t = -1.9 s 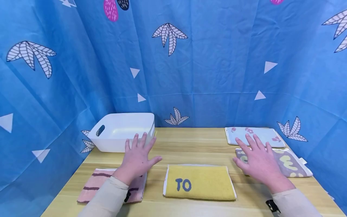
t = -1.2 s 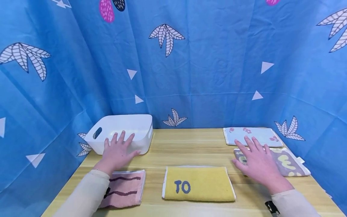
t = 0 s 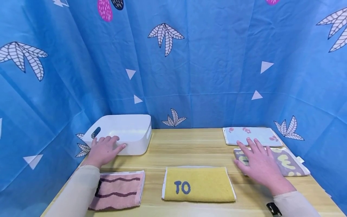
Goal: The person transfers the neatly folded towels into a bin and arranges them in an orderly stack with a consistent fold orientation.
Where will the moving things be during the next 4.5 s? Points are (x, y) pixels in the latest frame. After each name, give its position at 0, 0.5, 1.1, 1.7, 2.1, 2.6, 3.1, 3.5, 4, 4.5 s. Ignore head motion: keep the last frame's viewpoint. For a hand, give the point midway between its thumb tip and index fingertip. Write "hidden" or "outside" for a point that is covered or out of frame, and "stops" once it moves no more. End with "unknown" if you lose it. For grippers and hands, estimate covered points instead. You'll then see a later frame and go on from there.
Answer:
white plastic bin: (119, 133) (119, 134) (119, 134) (125, 135) (130, 135) (138, 135) (144, 135) (150, 135) (162, 135) (173, 135)
left hand: (118, 142) (118, 143) (119, 144) (126, 144) (133, 145) (141, 145) (148, 145) (154, 146) (166, 146) (178, 146)

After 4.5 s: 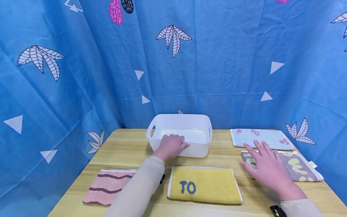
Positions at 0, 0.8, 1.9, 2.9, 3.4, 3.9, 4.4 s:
white plastic bin: (179, 135) (196, 135) (201, 135) stops
left hand: (184, 146) (202, 145) (208, 146) (206, 138) (197, 136) (183, 145) (173, 153)

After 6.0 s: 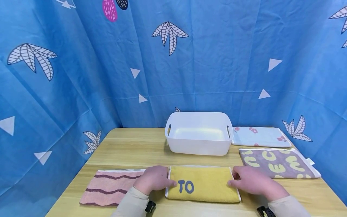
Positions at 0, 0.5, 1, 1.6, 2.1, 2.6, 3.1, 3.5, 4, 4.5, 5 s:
yellow towel with TO lettering: (202, 184) (202, 184) (202, 184) (202, 178) (200, 170) (200, 159) (199, 150) (199, 142) (199, 135) (198, 128) (198, 123)
left hand: (169, 184) (170, 186) (169, 185) (167, 179) (166, 170) (164, 159) (164, 149) (166, 142) (167, 134) (168, 125) (170, 122)
right hand: (230, 183) (229, 186) (229, 184) (228, 177) (228, 169) (229, 158) (228, 150) (228, 142) (225, 135) (223, 127) (222, 124)

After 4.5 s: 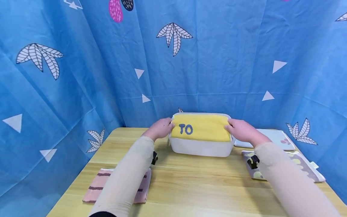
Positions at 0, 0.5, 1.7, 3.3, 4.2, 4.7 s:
yellow towel with TO lettering: (201, 128) (201, 124) (200, 127) (199, 136) stops

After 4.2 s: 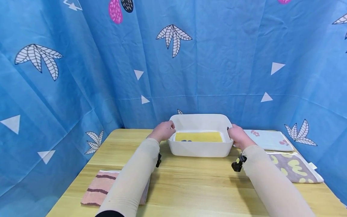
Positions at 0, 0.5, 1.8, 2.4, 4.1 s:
pink striped towel: (101, 187) (101, 187) (101, 187) (101, 187) (135, 182)
left hand: (172, 130) (173, 127) (148, 156) (137, 175) (154, 178)

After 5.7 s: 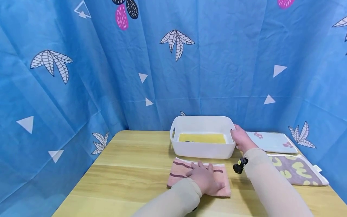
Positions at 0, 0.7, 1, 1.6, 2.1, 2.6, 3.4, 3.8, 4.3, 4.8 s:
pink striped towel: (199, 177) (207, 178) (206, 178) (206, 178) (206, 178) (206, 178) (206, 178) (206, 178) (205, 178) (204, 181)
left hand: (218, 175) (222, 175) (219, 173) (206, 166) (191, 158) (180, 159) (176, 165) (176, 170) (176, 175) (176, 178)
right hand: (228, 127) (229, 128) (229, 128) (234, 125) (238, 133) (238, 147) (231, 163) (229, 169) (229, 175) (229, 181)

